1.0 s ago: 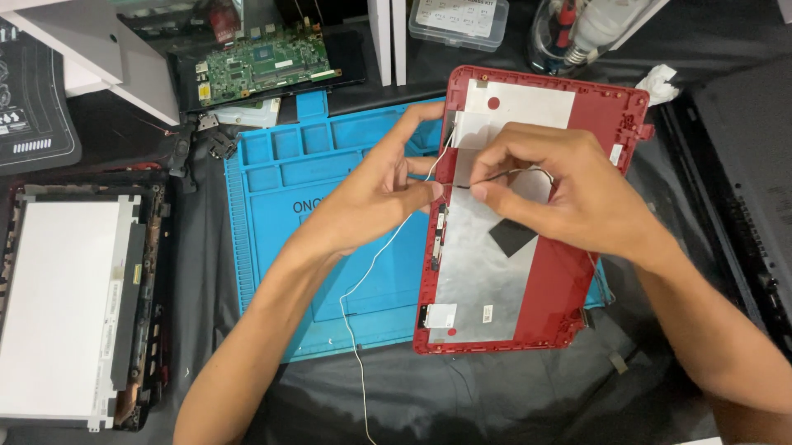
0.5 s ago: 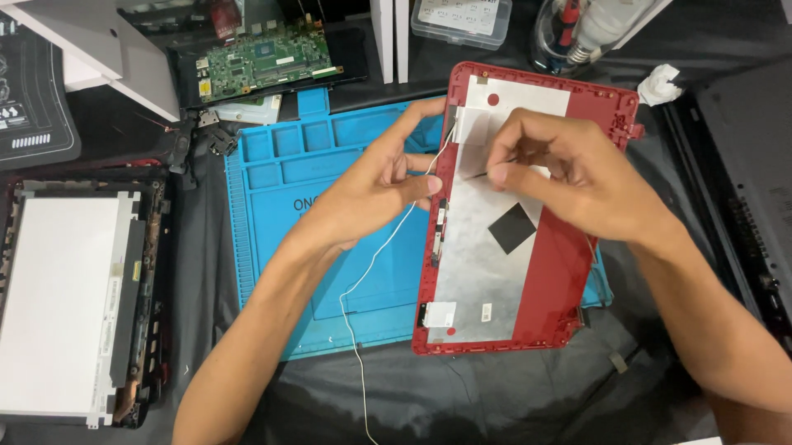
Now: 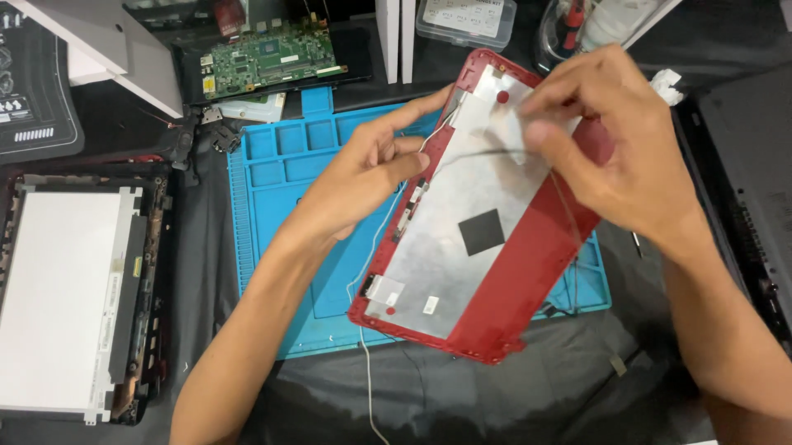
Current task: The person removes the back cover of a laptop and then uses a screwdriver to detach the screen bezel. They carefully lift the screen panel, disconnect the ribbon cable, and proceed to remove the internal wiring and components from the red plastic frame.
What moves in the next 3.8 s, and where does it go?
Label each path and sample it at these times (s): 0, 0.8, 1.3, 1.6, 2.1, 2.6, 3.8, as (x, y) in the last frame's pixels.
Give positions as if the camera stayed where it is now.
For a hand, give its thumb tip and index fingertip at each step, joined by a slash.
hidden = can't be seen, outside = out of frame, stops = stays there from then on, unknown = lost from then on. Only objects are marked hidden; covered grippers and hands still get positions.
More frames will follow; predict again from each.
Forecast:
red laptop lid with silver foil lining: (485, 210) (485, 205) (466, 210) (472, 214) (470, 216) (474, 228) (471, 227)
thin black webcam cable: (548, 169) (571, 157) (561, 163) (567, 270) (565, 279) (557, 287) (542, 300)
left hand: (430, 167)/(457, 92) (410, 130)/(384, 64) (432, 173)/(423, 157) (444, 182)/(443, 162) (448, 180)/(447, 164) (427, 207)/(439, 171) (414, 205)/(436, 182)
right hand: (533, 133)/(539, 110) (572, 95)/(575, 89) (562, 98)/(584, 64) (495, 165)/(506, 142) (496, 180)/(493, 156) (468, 190)/(474, 172) (455, 203)/(461, 190)

